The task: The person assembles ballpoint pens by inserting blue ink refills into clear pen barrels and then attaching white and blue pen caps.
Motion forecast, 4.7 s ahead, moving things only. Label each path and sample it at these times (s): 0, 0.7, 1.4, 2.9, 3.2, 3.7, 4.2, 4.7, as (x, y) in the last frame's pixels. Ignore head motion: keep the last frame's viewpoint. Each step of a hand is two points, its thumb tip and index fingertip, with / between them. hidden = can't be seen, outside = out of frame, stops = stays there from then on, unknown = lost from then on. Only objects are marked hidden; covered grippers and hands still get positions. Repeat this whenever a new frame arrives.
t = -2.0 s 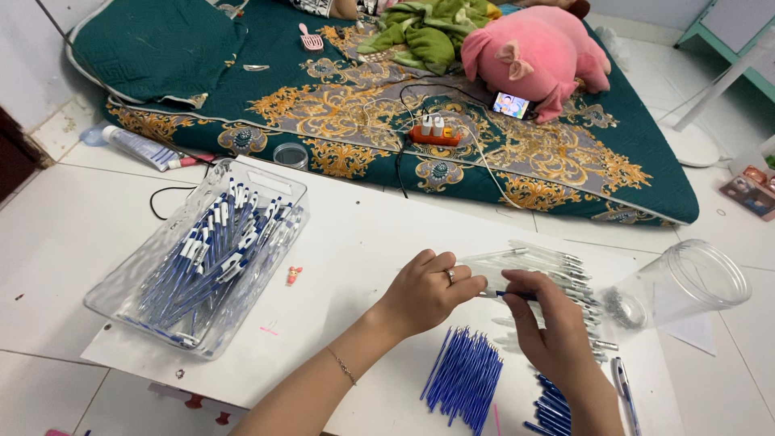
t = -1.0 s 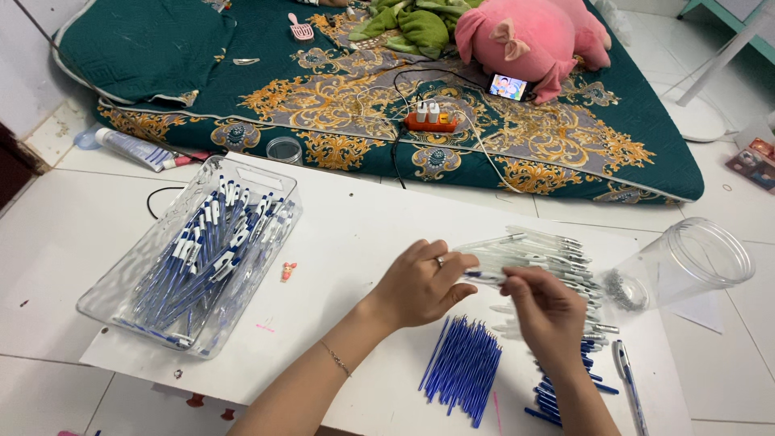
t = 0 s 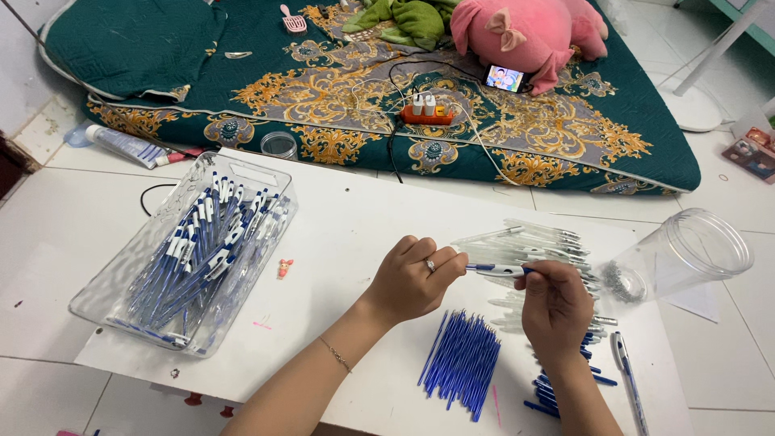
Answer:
clear pen barrel with white clip: (475, 268) (294, 200) hidden hidden hidden hidden hidden hidden
blue ink refill: hidden hidden hidden (463, 270) (445, 283) (445, 286) (449, 284) (466, 267)
left hand: (458, 260)/(460, 260) (285, 204)/(290, 207) (419, 288)/(417, 287) (461, 269)/(463, 271) (426, 248)/(429, 228) (423, 251)/(425, 233) (436, 254)/(444, 244) (462, 264)/(477, 280)
right hand: (534, 276)/(532, 271) (527, 267)/(523, 264) (500, 306)/(499, 297) (454, 303)/(450, 306) (454, 308)/(443, 305) (451, 308)/(439, 309) (454, 305)/(443, 311) (609, 280)/(542, 273)

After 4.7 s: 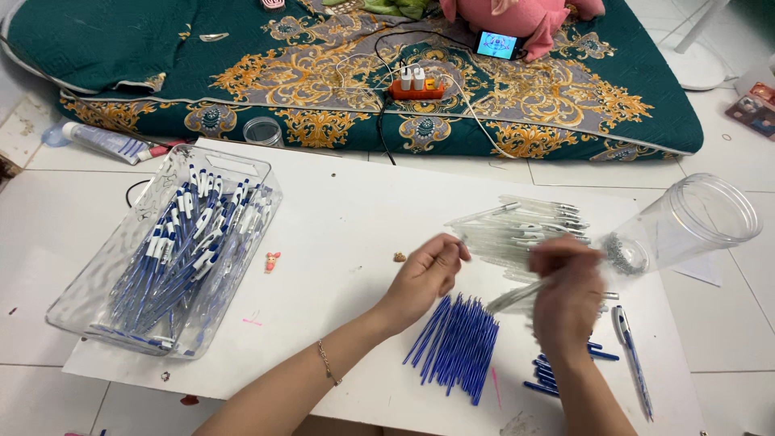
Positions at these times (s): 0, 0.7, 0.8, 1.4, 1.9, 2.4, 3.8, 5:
blue ink refill: (458, 246) (492, 294) (492, 295) (441, 292) hidden hidden hidden hidden
clear pen barrel with white clip: (526, 291) (564, 275) (560, 274) (502, 268) (461, 245) (443, 241) (432, 240) (410, 238)
short blue pen plunger cap: hidden hidden hidden (546, 386) (542, 386) (537, 344) (477, 245) (429, 233)
left hand: (453, 243)/(469, 258) (483, 292)/(492, 311) (483, 292)/(494, 309) (474, 275)/(503, 258) (457, 253)/(465, 249) (450, 249)/(468, 241) (448, 242)/(436, 218) (407, 238)/(412, 225)
right hand: (605, 251)/(536, 248) (652, 258)/(594, 244) (642, 255)/(584, 245) (541, 221)/(508, 249) (537, 392)/(531, 373) (529, 349)/(525, 339) (491, 236)/(489, 239) (522, 243)/(516, 245)

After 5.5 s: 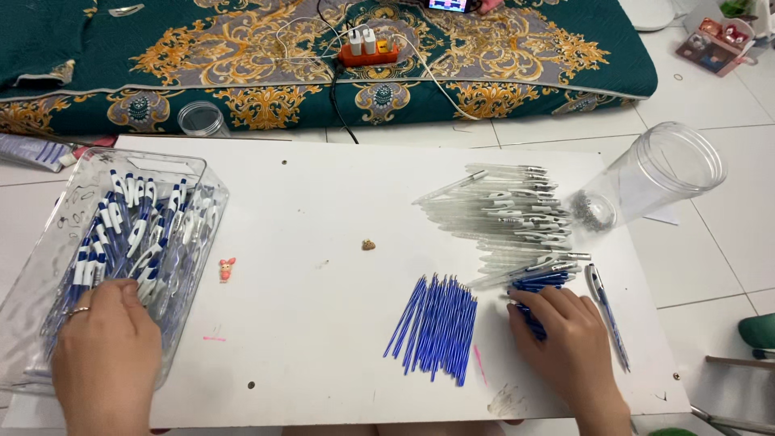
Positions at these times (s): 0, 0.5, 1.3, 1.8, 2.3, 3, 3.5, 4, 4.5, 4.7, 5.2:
blue ink refill: (404, 315) (404, 315) (408, 313) (426, 321) (427, 322) (423, 325) (425, 322) (422, 322) (429, 326) (428, 329) (429, 419)
clear pen barrel with white clip: hidden hidden hidden hidden hidden hidden hidden (528, 301) (529, 300) (514, 303) (446, 403)
left hand: (126, 300)/(128, 294) (383, 333)/(379, 320) (388, 334)/(389, 337) (369, 347)/(389, 342) (372, 343)/(390, 342) (376, 340)/(390, 342) (374, 341)/(387, 345) (378, 339)/(388, 346) (378, 342)/(390, 349) (383, 341)/(392, 349) (435, 421)/(436, 430)
right hand: (516, 307)/(514, 295) (502, 296)/(507, 294) (495, 306)/(494, 303) (495, 305)/(486, 305) (495, 302)/(484, 306) (461, 320)/(451, 310) (503, 274)/(498, 274) (574, 301)/(576, 295) (573, 294)/(571, 291) (556, 294)/(549, 294) (456, 391)/(448, 389)

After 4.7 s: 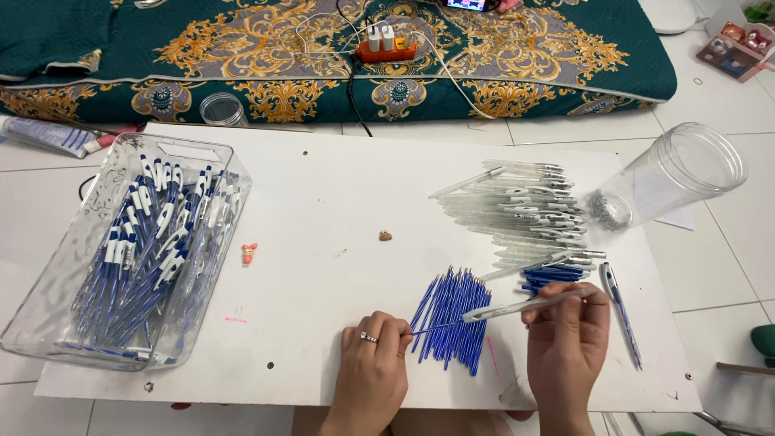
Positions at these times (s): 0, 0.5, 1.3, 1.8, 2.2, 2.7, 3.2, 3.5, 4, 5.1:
blue ink refill: (441, 326) (439, 413) hidden hidden hidden hidden hidden hidden hidden hidden
clear pen barrel with white clip: (528, 305) (457, 399) (431, 262) (414, 250) (401, 238) (402, 240) (400, 236) (401, 240) (406, 249) hidden
short blue pen plunger cap: hidden (561, 354) (549, 344) (535, 337) (490, 298) (444, 247) (450, 243) (453, 247) (444, 255) hidden
left hand: (396, 335)/(404, 343) (448, 413)/(448, 422) (435, 268)/(451, 245) (411, 242)/(429, 235) (396, 226)/(419, 222) (396, 226)/(421, 218) (406, 228)/(404, 228) (407, 232)/(410, 231) (411, 238)/(413, 237) (411, 259)/(419, 225)
right hand: (571, 298)/(564, 297) (466, 388)/(458, 386) (545, 347)/(548, 335) (531, 337)/(532, 330) (507, 296)/(501, 299) (458, 248)/(443, 239) (456, 249)/(459, 233) (464, 245)/(456, 235) (448, 253)/(438, 240) (451, 260)/(442, 256)

